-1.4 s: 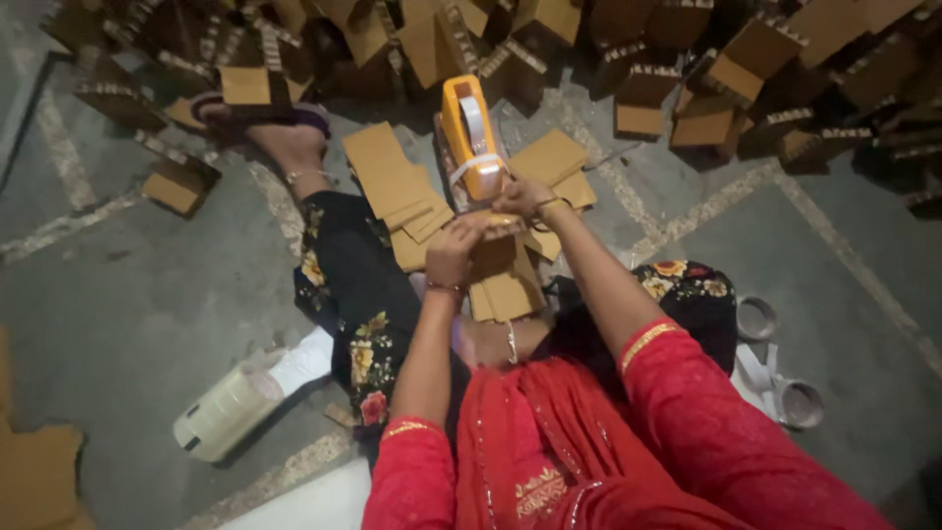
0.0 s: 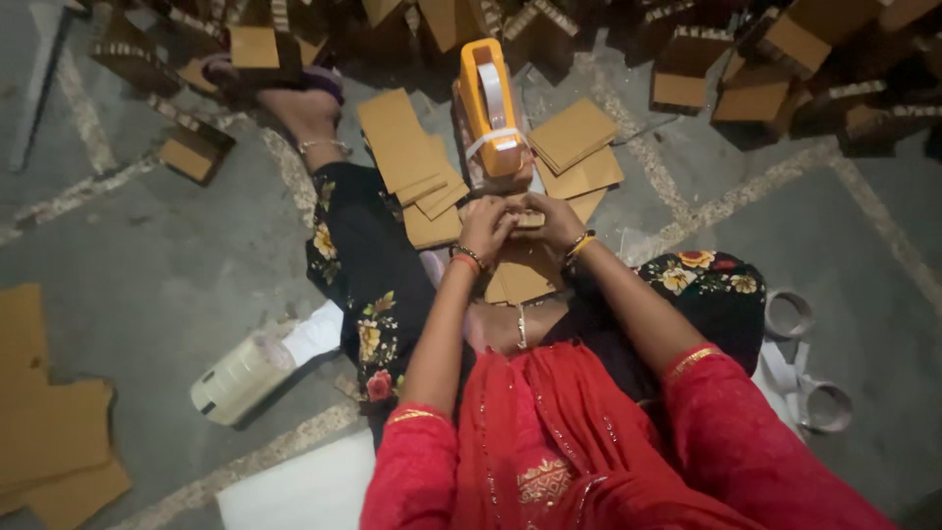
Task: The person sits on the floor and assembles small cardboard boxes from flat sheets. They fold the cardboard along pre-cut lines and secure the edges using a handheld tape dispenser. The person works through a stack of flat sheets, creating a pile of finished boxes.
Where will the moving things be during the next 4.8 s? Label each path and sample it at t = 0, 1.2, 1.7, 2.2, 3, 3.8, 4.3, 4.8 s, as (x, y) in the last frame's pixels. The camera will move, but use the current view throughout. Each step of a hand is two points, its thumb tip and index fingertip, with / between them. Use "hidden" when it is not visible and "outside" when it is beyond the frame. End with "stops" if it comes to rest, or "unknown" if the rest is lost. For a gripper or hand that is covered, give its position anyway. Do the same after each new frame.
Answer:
folded honeycomb cardboard piece: (521, 224) (512, 223) (506, 215) (517, 237) (526, 226) (528, 242) outside hidden
folded honeycomb cardboard piece: (684, 71) (684, 71) (684, 71) (684, 71) (684, 71) (684, 71) (675, 79) (667, 86)
left hand: (513, 220)/(516, 207) (495, 217)/(498, 201) (492, 226)/(497, 201) (503, 243)/(512, 222) (508, 246)/(515, 228) (496, 248)/(504, 245) (528, 240)/(522, 268) (535, 226)/(528, 255)
right hand: (515, 231)/(522, 209) (520, 224)/(533, 225) (515, 181)/(508, 169) (513, 204)/(518, 205) (542, 202)/(540, 194) (541, 213)/(539, 198) outside (687, 83)/(693, 57)

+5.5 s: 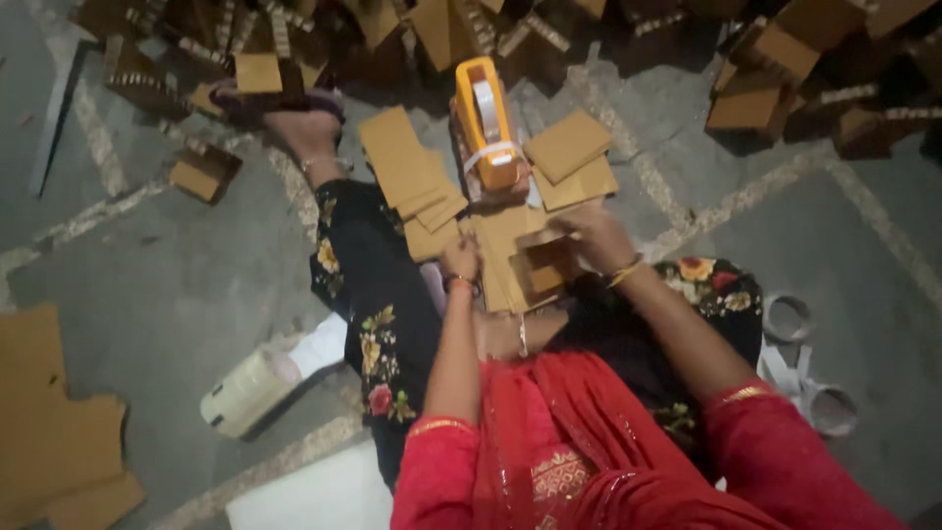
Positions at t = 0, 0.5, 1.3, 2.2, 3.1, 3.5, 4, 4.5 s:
folded honeycomb cardboard piece: (548, 262) (533, 270) (525, 277) (533, 266) (521, 255) (518, 243) (517, 251) (520, 256)
flat cardboard sheet: (568, 144) (568, 144) (568, 144) (568, 144) (583, 184) (537, 240) (529, 248) (520, 284)
left hand: (475, 230)/(480, 243) (497, 234)/(489, 211) (486, 217)/(484, 215) (513, 257)/(520, 235) (502, 250)/(506, 228) (504, 257)/(503, 231) (512, 258)/(505, 231) (519, 262)/(499, 210)
right hand: (567, 232)/(559, 219) (534, 247)/(525, 241) (528, 256)/(518, 246) (555, 183)/(550, 172) (579, 198)/(602, 156) (527, 271)/(560, 227) (516, 252)/(533, 208) (518, 268)/(512, 237)

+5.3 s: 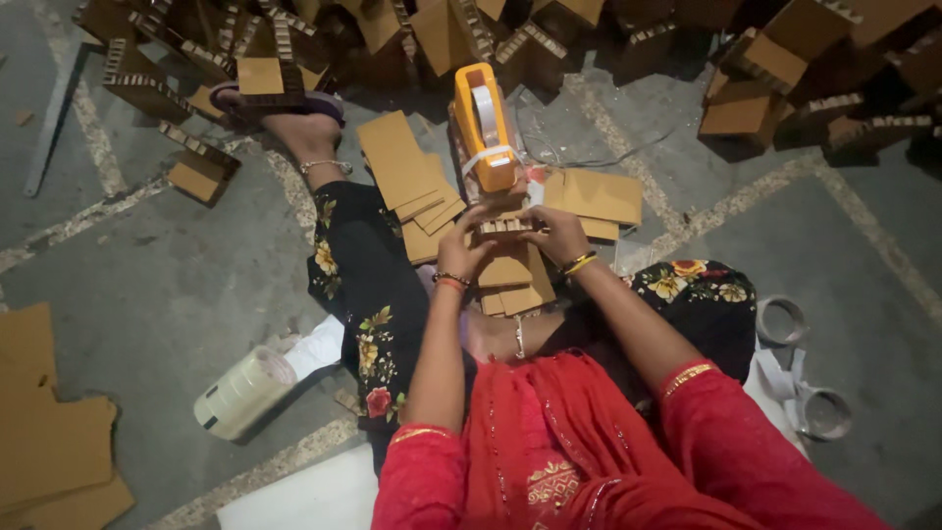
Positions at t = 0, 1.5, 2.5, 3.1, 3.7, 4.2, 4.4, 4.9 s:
left hand: (487, 245)/(484, 219) (491, 247)/(507, 222) (474, 268)/(453, 252) (490, 240)/(494, 216) (491, 230)/(499, 208) (495, 232)/(502, 211) (496, 230)/(502, 209) (497, 234)/(511, 222)
right hand: (520, 236)/(524, 217) (519, 210)/(526, 203) (524, 236)/(525, 211) (520, 185)/(517, 176) (526, 216)/(536, 232) (521, 228)/(533, 194) (522, 228)/(523, 193) (522, 213)/(523, 210)

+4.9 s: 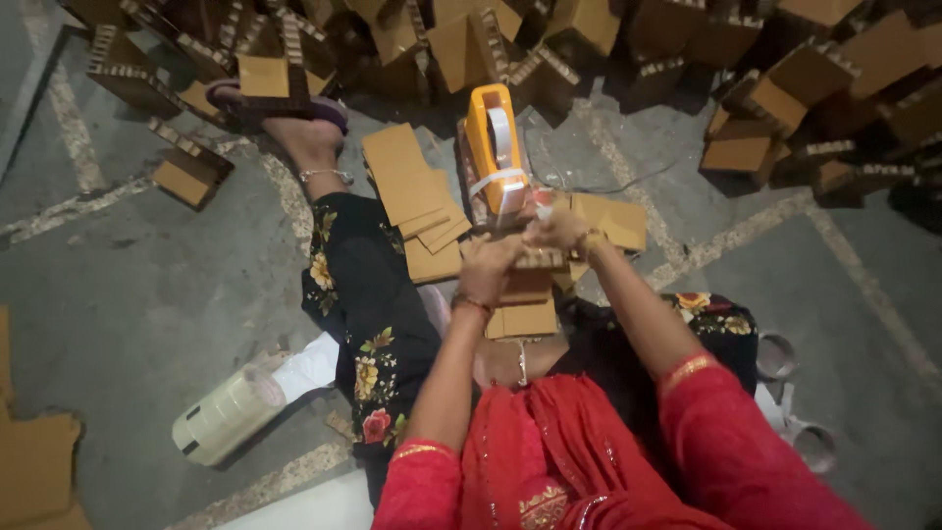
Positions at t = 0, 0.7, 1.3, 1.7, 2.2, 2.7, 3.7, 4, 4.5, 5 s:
folded honeycomb cardboard piece: (531, 272) (537, 276) (526, 273) (513, 253) (509, 259) (515, 258) (525, 276) (534, 273) (533, 266) (593, 311)
left hand: (507, 259)/(522, 248) (524, 293)/(531, 280) (508, 269)/(521, 243) (494, 259)/(497, 235) (494, 259)/(494, 236) (493, 260)/(494, 237) (503, 282)/(508, 259) (518, 285)/(530, 275) (515, 281)/(525, 268) (514, 275)/(514, 288)
right hand: (529, 237)/(529, 233) (540, 286)/(541, 236) (538, 276)/(536, 249) (527, 233)/(534, 214) (516, 220)/(519, 221) (526, 266)/(546, 248) (518, 240)/(519, 240) (536, 245)/(539, 229) (540, 231)/(538, 223) (588, 283)/(586, 258)

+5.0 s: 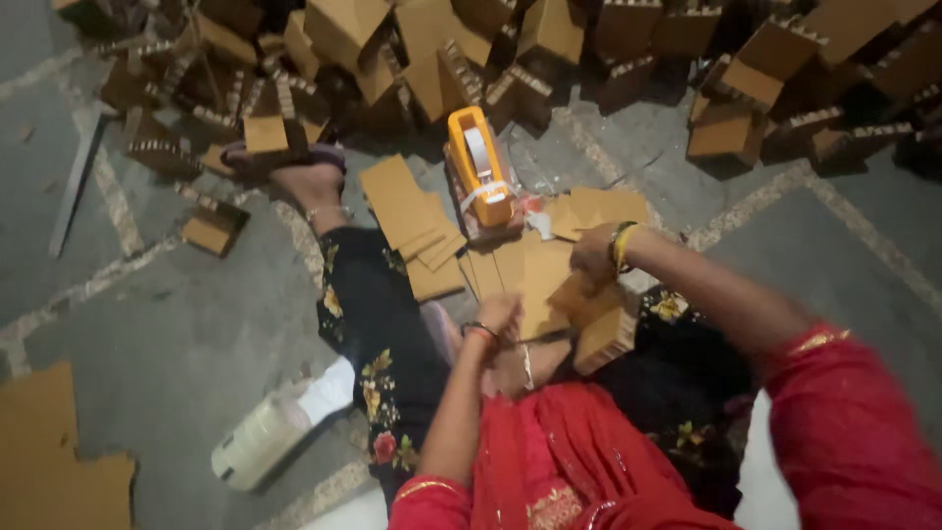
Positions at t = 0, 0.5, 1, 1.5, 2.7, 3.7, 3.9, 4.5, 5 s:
folded honeycomb cardboard piece: (626, 82) (626, 82) (630, 55) (587, 227) (531, 307) (529, 303) (524, 302) (514, 278) (516, 283)
flat cardboard sheet: (609, 208) (609, 208) (609, 208) (609, 208) (609, 208) (609, 208) (587, 213) (550, 241) (526, 280)
left hand: (521, 292)/(523, 304) (548, 279)/(538, 304) (550, 273)/(539, 296) (540, 279)/(540, 302) (504, 252)/(504, 255) (508, 294)/(512, 273) (498, 294)/(506, 273) (502, 283)/(491, 265) (515, 294)/(503, 265)
right hand: (586, 290)/(582, 266) (600, 20)/outside (632, 96)/(630, 92) (602, 261)/(586, 229) (543, 290)/(536, 280) (557, 250)/(557, 227) (598, 232)/(600, 188) (547, 258)/(567, 215) (522, 296)/(538, 273)

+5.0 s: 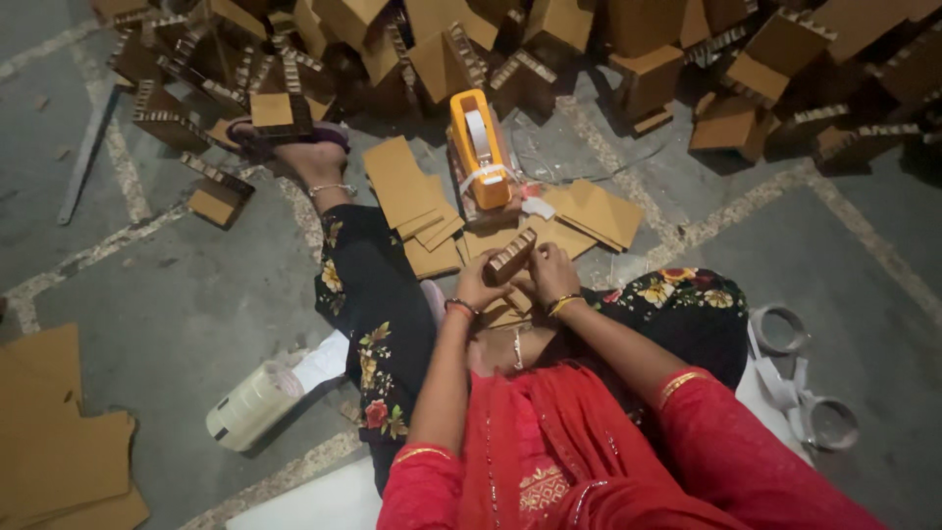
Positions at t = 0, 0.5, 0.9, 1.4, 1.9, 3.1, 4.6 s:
folded honeycomb cardboard piece: (509, 268) (519, 271) (503, 265) (508, 258) (515, 254) (517, 261) (507, 238)
flat cardboard sheet: (520, 266) (520, 293) hidden hidden hidden hidden hidden
left hand: (508, 279)/(498, 250) (499, 273)/(493, 246) (483, 260)/(482, 236) (488, 252)/(491, 232) (497, 244)/(496, 224) (499, 257)/(504, 237) (487, 228)/(497, 209)
right hand: (514, 282)/(532, 261) (523, 272)/(519, 257) (528, 255)/(522, 235) (495, 162)/(505, 172) (528, 217)/(527, 232) (521, 260)/(546, 228) (505, 161)/(508, 147)

